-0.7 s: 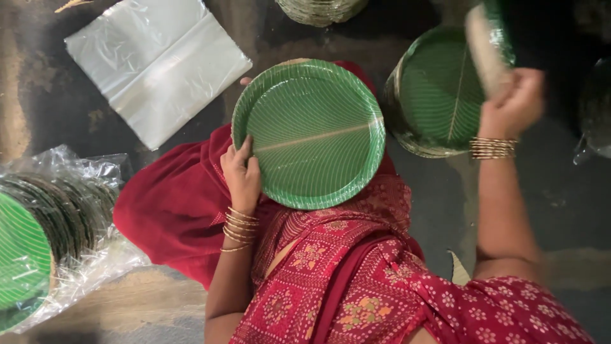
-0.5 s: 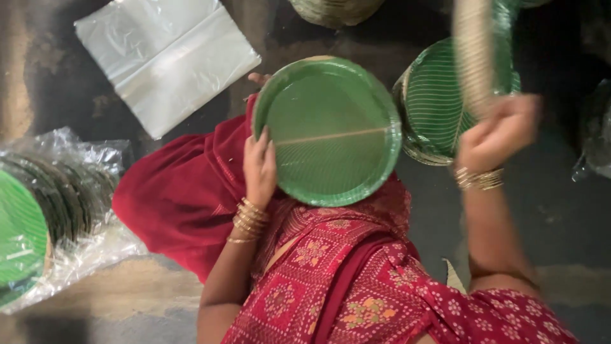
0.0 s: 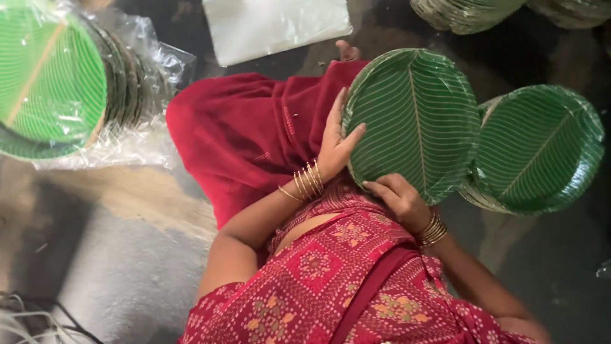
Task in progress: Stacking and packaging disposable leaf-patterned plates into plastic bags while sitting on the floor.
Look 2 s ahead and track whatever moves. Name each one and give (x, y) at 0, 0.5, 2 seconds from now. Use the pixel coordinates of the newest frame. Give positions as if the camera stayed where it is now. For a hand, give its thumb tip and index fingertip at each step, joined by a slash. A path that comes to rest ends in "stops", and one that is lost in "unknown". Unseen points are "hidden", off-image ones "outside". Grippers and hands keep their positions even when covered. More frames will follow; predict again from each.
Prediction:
small bunch of green leaf-patterned plates: (413, 126) (413, 126) (437, 141)
left hand: (362, 125)/(343, 89) (348, 132)/(349, 108) (379, 113)/(375, 103)
right hand: (379, 196)/(368, 182) (356, 137)/(356, 106) (390, 118)/(394, 88)

